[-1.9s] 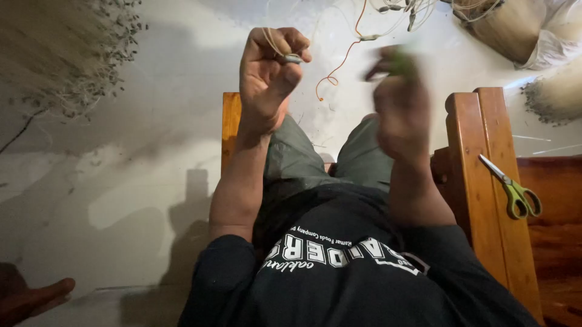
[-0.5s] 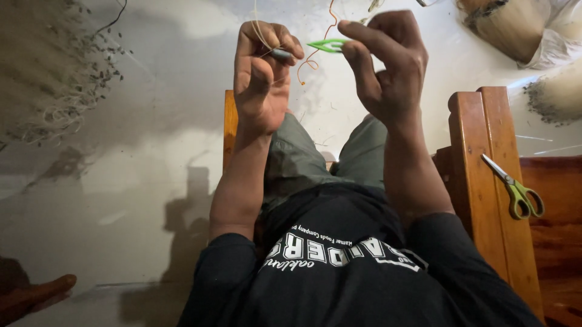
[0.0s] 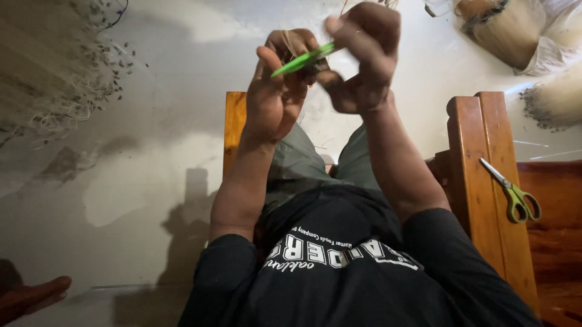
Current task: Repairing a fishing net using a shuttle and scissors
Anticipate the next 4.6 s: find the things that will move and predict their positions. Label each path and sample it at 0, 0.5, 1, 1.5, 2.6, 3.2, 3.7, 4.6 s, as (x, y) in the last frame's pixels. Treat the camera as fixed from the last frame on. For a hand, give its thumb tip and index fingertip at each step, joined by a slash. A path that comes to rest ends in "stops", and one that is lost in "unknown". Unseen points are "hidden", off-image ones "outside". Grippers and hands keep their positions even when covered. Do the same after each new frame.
green netting shuttle: (316, 55) (420, 137) (511, 221) (497, 164) (349, 37) (351, 41) (345, 28) (405, 105)
fishing net line with lead sinkers: (298, 53) (296, 57) (293, 62) (267, 56) (273, 49) (279, 50) (295, 56) (282, 44)
left hand: (262, 52)/(303, 54) (265, 58)/(289, 50) (307, 69)/(289, 56) (284, 55)/(265, 52) (285, 44)/(273, 47) (291, 48)/(277, 48) (317, 59)/(302, 61) (294, 43)/(296, 42)
right hand: (322, 74)/(329, 27) (378, 135)/(398, 128) (445, 214)/(412, 197) (431, 152)/(425, 155) (358, 35)/(353, 22) (358, 39)/(354, 37) (345, 37)/outside (390, 122)/(392, 101)

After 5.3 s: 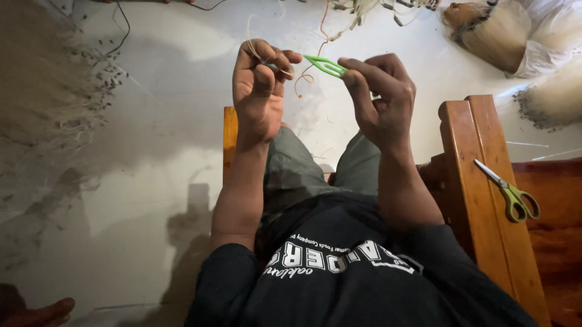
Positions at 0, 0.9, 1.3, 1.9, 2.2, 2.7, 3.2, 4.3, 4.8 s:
green netting shuttle: (338, 71) (423, 98) (359, 112) (308, 188) (290, 192) (333, 187) (339, 192) (377, 34) (404, 56)
fishing net line with lead sinkers: (269, 65) (272, 57) (254, 53) (257, 59) (262, 61) (248, 58) (248, 67) (316, 62) (352, 41)
left hand: (265, 69)/(271, 58) (287, 61)/(287, 62) (273, 56)/(271, 57) (271, 63)/(270, 63) (279, 68)/(276, 66) (266, 55)/(248, 64) (270, 65)/(251, 65) (314, 36)/(316, 51) (369, 34)/(358, 51)
right hand: (351, 71)/(345, 57) (418, 94)/(420, 80) (354, 123)/(353, 116) (301, 182)/(292, 171) (292, 186)/(277, 176) (312, 186)/(305, 182) (319, 189)/(310, 181) (388, 29)/(388, 18) (425, 58)/(422, 42)

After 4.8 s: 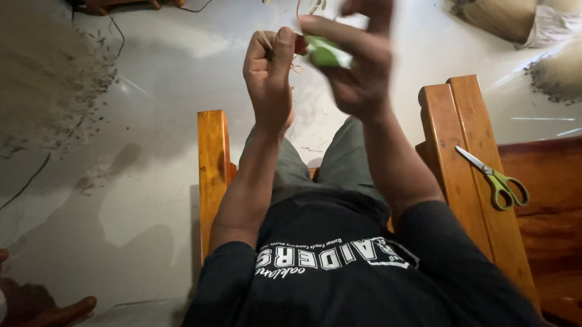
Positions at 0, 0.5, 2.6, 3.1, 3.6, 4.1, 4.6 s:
green netting shuttle: (327, 55) (388, 93) hidden (474, 67) (361, 113) (366, 177) (305, 108)
fishing net line with lead sinkers: (271, 45) (231, 52) (244, 63) (249, 42) (240, 53) (253, 59) (287, 76)
left hand: (284, 37)/(282, 53) (241, 39)/(240, 52) (239, 39)/(246, 59) (266, 29)/(269, 39) (254, 42)/(250, 52) (274, 41)/(254, 57) (316, 131)/(295, 74)
right hand: (348, 55)/(343, 38) (380, 113)/(379, 96) unknown

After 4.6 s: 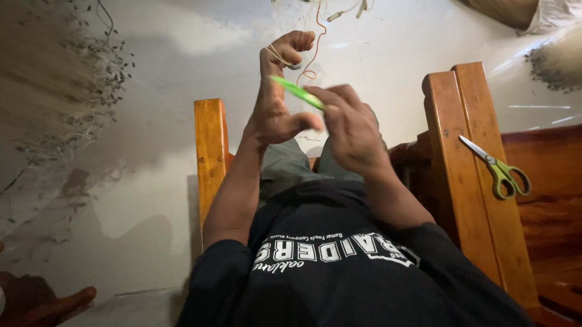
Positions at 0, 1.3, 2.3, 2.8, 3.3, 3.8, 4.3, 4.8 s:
green netting shuttle: (307, 97) (208, 69) (317, 70) (367, 60) (400, 58) (418, 63) (408, 68) (409, 73)
green-handled scissors: (497, 166) (495, 160) (529, 118) (493, 2) (473, 17) (486, 18) (477, 21) (472, 25)
fishing net line with lead sinkers: (289, 64) (212, 49) (323, 51) (378, 40) (404, 37) (415, 38) (407, 42) (408, 47)
left hand: (319, 122)/(297, 62) (196, 42)/(203, 43) (316, 46)/(314, 47) (368, 39)/(366, 36) (403, 34)/(399, 34) (425, 37)/(421, 36) (417, 42)/(415, 40) (420, 47)/(420, 45)
right hand: (331, 105)/(307, 87) (490, 169)/(501, 144) (523, 141)/(538, 121) (489, 22)/outside (474, 35)/outside (483, 40)/outside (482, 40)/outside (480, 42)/outside

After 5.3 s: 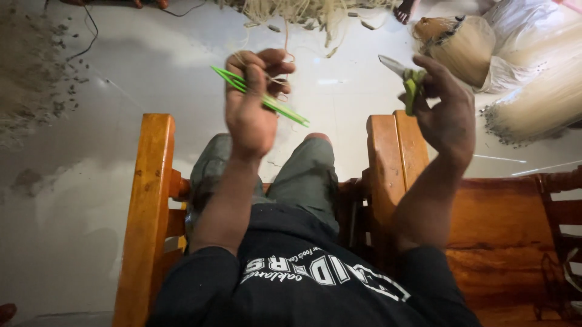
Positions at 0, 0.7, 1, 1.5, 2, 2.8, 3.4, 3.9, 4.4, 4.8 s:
green netting shuttle: (260, 95) (215, 89) (308, 93) (428, 104) (414, 104) (482, 146) (475, 148) (479, 130) (484, 109) (356, 134)
green-handled scissors: (409, 77) (401, 148) (390, 150) stops
fishing net line with lead sinkers: (269, 79) (218, 65) (315, 78) (348, 69) (309, 85) (281, 91) (254, 79) (247, 76) (263, 92) (315, 99)
left hand: (258, 67)/(262, 65) (207, 55)/(214, 56) (324, 83)/(329, 70) (389, 118)/(382, 80) (322, 106)/(324, 83) (309, 112)/(288, 88) (283, 102)/(258, 78) (274, 98)/(250, 74) (300, 111)/(277, 85) (338, 126)/(321, 97)
right hand: (402, 94)/(413, 60) (422, 160)/(415, 154) (390, 118)/(398, 98) (459, 97)/(453, 96) (452, 90)/(451, 86) (568, 147)/(536, 150) (547, 172)/(532, 170) unknown

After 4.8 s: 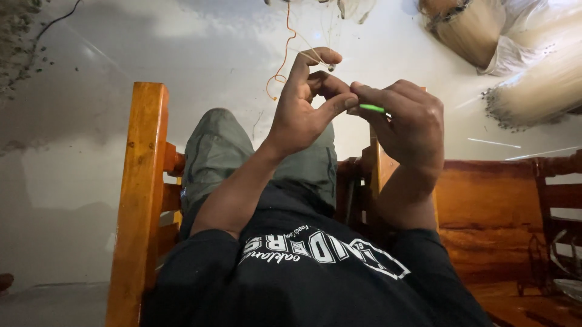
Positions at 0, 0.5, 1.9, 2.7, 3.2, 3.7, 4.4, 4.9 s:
green netting shuttle: (371, 108) (423, 48) (474, 69) (466, 77) (431, 90) (434, 87) (427, 97) (443, 158)
green-handled scissors: (413, 124) (413, 124) (413, 124) (413, 124) (413, 124) (413, 124) (413, 124) (386, 111)
fishing net line with lead sinkers: (331, 66) (388, 71) (344, 22) (345, 29) (277, 30) (294, 27) (269, 38) (271, 42)
left hand: (354, 97)/(337, 64) (394, 100)/(396, 64) outside outside (197, 51)/outside (225, 67)/(205, 36) (277, 45)/(262, 30) (276, 48)/(264, 36)
right hand: (351, 105)/(355, 87) (411, 59)/(398, 46) (455, 40)/(484, 38) (437, 52)/(467, 47) (399, 69)/(424, 64) (412, 56)/(435, 54) (422, 108)/(415, 97) (404, 134)/(408, 122)

